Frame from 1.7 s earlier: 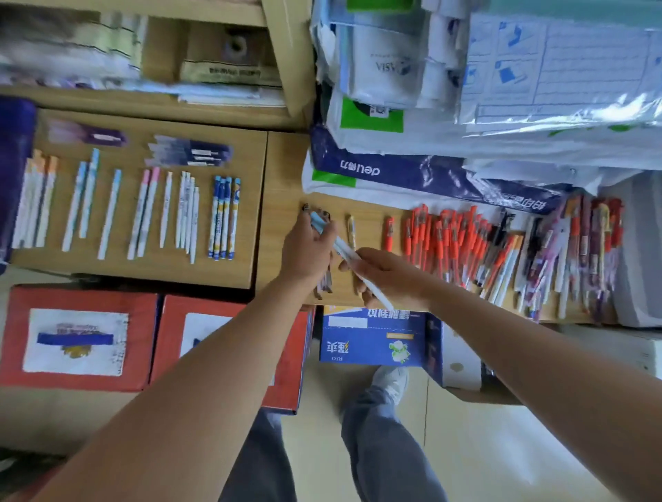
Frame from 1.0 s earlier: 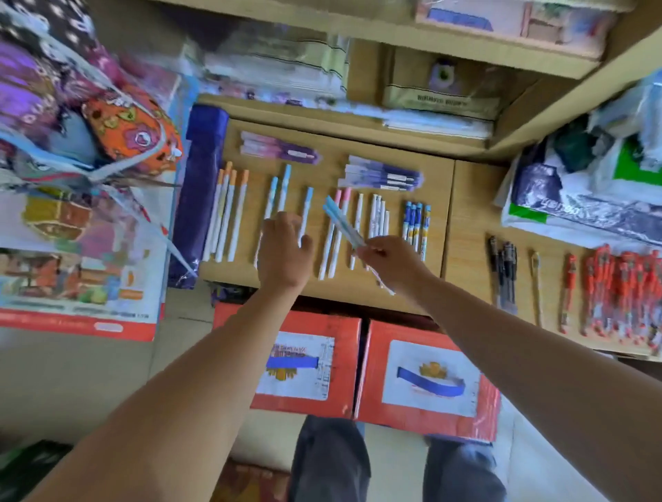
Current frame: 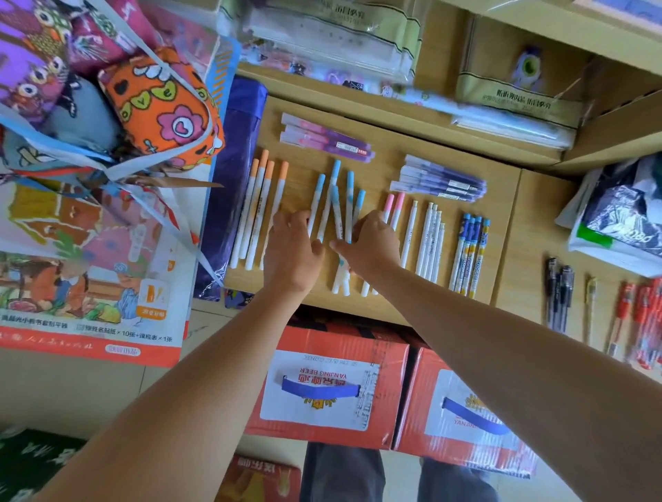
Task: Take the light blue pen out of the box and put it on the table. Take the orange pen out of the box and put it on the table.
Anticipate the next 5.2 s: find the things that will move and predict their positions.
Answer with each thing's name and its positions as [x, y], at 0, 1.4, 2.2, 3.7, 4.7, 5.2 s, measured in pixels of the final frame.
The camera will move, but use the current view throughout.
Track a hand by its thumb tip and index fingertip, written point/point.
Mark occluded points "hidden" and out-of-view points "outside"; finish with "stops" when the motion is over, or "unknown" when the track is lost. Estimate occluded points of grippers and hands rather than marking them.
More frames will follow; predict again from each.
light blue capped pens: [343, 233] [334, 221] stops
left hand: [316, 235]/[306, 207] [575, 307]/[576, 304] outside outside outside outside
right hand: [333, 238]/[358, 229] [586, 317]/[580, 318] outside outside outside outside

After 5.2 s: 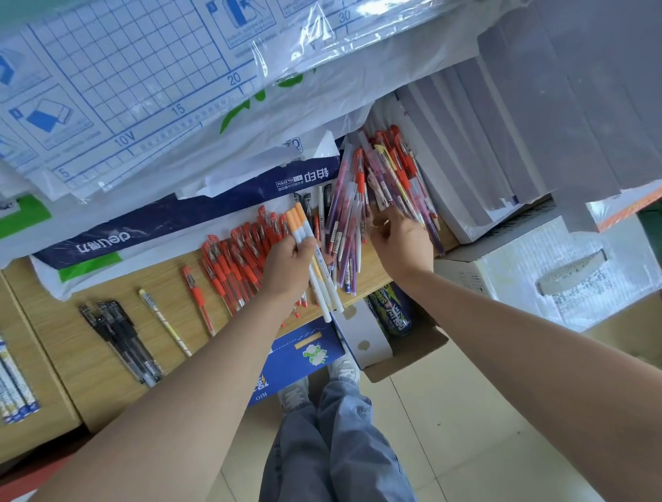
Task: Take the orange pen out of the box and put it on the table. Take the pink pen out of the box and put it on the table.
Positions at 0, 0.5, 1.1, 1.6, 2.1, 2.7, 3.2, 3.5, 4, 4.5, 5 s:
orange capped pens: [313, 261] [270, 262] [2, 420] outside outside outside outside outside outside outside hidden
left hand: [317, 232]/[320, 251] [260, 233]/[271, 236] outside outside outside outside outside outside outside outside [260, 318]/[271, 302]
right hand: [377, 222]/[379, 219] [274, 281]/[284, 298] outside/[35, 446] outside outside outside outside outside outside [64, 381]/[36, 395] [320, 286]/[313, 286]

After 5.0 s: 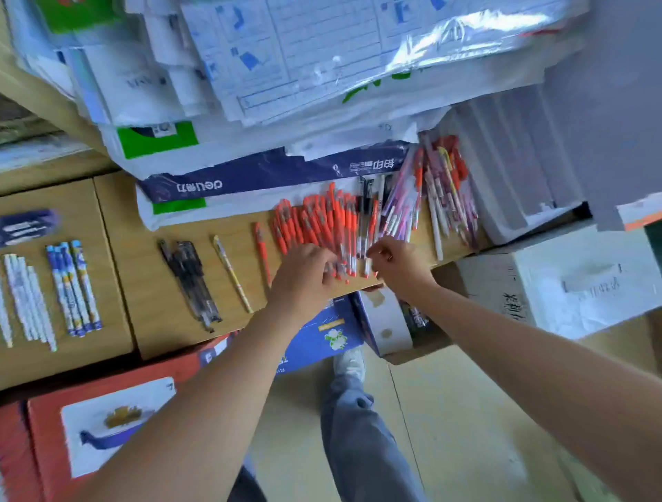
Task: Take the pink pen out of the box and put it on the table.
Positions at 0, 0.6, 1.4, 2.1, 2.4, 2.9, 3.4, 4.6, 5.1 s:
translucent pink pens: [399, 202] [399, 202] [407, 197] [390, 209] [386, 227] [371, 249] [303, 267] outside outside
left hand: [326, 270]/[334, 260] [368, 231]/[372, 220] [400, 215]/[382, 214] [391, 230]/[378, 240] [385, 243]/[380, 251] [360, 211]/[361, 224] [292, 260]/[295, 265] outside outside
right hand: [377, 254]/[369, 255] [395, 224]/[406, 239] [423, 226]/[423, 226] [395, 219]/[393, 221] [377, 220]/[386, 236] [358, 247]/[365, 259] [295, 265]/[308, 279] outside outside

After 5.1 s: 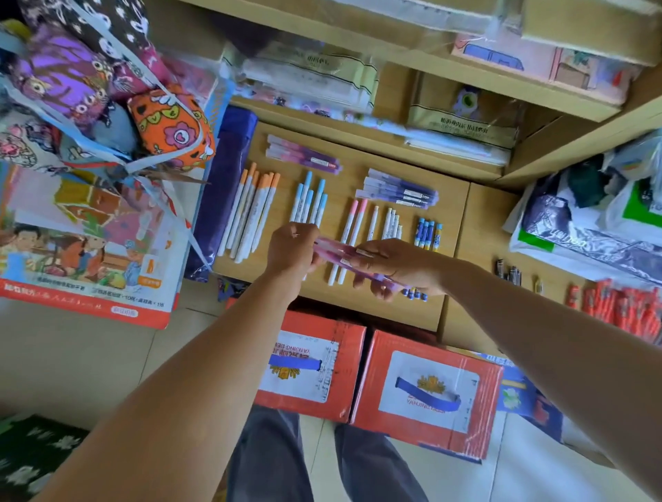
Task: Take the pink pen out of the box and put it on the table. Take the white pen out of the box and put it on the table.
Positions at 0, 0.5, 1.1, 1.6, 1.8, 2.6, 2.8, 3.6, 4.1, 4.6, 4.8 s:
translucent pink pens: [350, 261] [307, 217] [307, 173] [312, 156] [311, 155] [311, 160] [311, 162] [312, 159] [308, 164] stops
left hand: [313, 232]/[318, 235] [279, 194]/[286, 201] [291, 159]/[291, 158] [285, 145]/[284, 137] [271, 152]/[278, 129] [281, 167]/[294, 138] [287, 169]/[295, 139] [292, 160]/[296, 140] [353, 211]/[364, 206] [445, 303]/[458, 286] [497, 332]/[512, 318]
right hand: [350, 261]/[346, 268] [327, 215]/[319, 219] [330, 177]/[328, 173] [343, 155]/[340, 151] [336, 153]/[334, 145] [320, 162]/[330, 147] [319, 170]/[332, 150] [328, 161]/[332, 154] [391, 214]/[378, 208] [494, 313]/[482, 303] [544, 349]/[533, 336]

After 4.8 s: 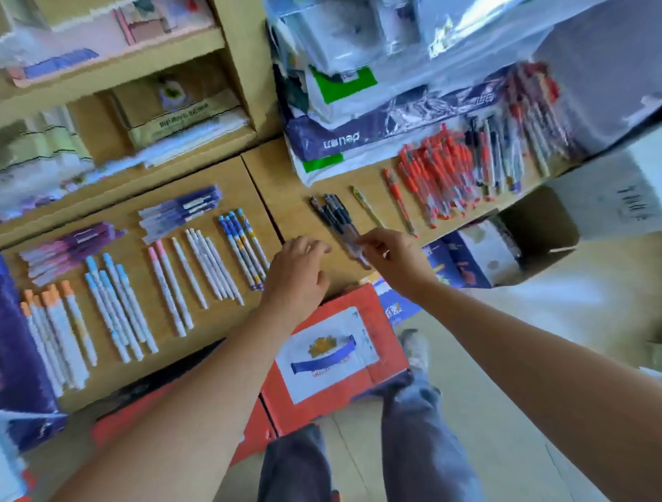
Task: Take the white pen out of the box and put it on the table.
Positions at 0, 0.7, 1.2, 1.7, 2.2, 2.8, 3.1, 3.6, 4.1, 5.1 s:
white pens with printed barrels: hidden hidden [497, 145] [475, 156] [480, 151] [485, 157] [475, 161] [467, 162] [464, 164] [478, 169]
left hand: [320, 268]/[328, 245] [488, 197]/[495, 163] [479, 192]/[480, 171] [489, 143]/[482, 160] [492, 143]/[492, 155] [497, 148]/[497, 157] [486, 149]/[479, 165] [477, 152]/[473, 165] [474, 154]/[470, 168] [489, 158]/[482, 172]
right hand: [370, 249]/[357, 245] [520, 178]/[515, 182] [500, 186]/[512, 190] [517, 149]/[512, 150] [503, 156]/[514, 164] [529, 148]/[531, 153] [511, 162]/[514, 161] [495, 161]/[500, 161] [487, 168]/[504, 169] [528, 162]/[532, 162]

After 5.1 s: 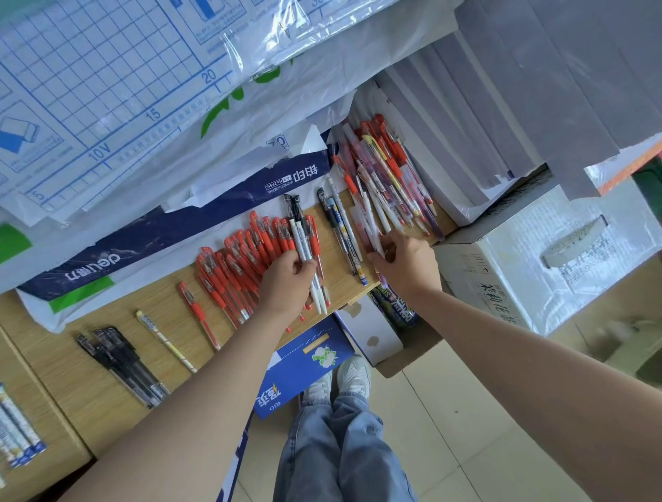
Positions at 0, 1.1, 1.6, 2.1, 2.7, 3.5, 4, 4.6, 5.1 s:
white pens with printed barrels: [309, 265] [316, 251] [308, 252] [317, 251] [146, 401] outside outside outside outside
slim plain white pens: hidden [368, 226] [344, 217] [335, 250] [174, 365] outside outside outside outside
left hand: [312, 259]/[307, 275] [320, 244]/[314, 253] [313, 245]/[311, 253] [323, 245]/[311, 266] [134, 404]/[151, 402] outside outside outside outside
right hand: [373, 251]/[380, 248] [364, 252]/[372, 254] [349, 243]/[363, 244] [339, 277]/[361, 282] [198, 401]/[213, 394] outside outside outside outside

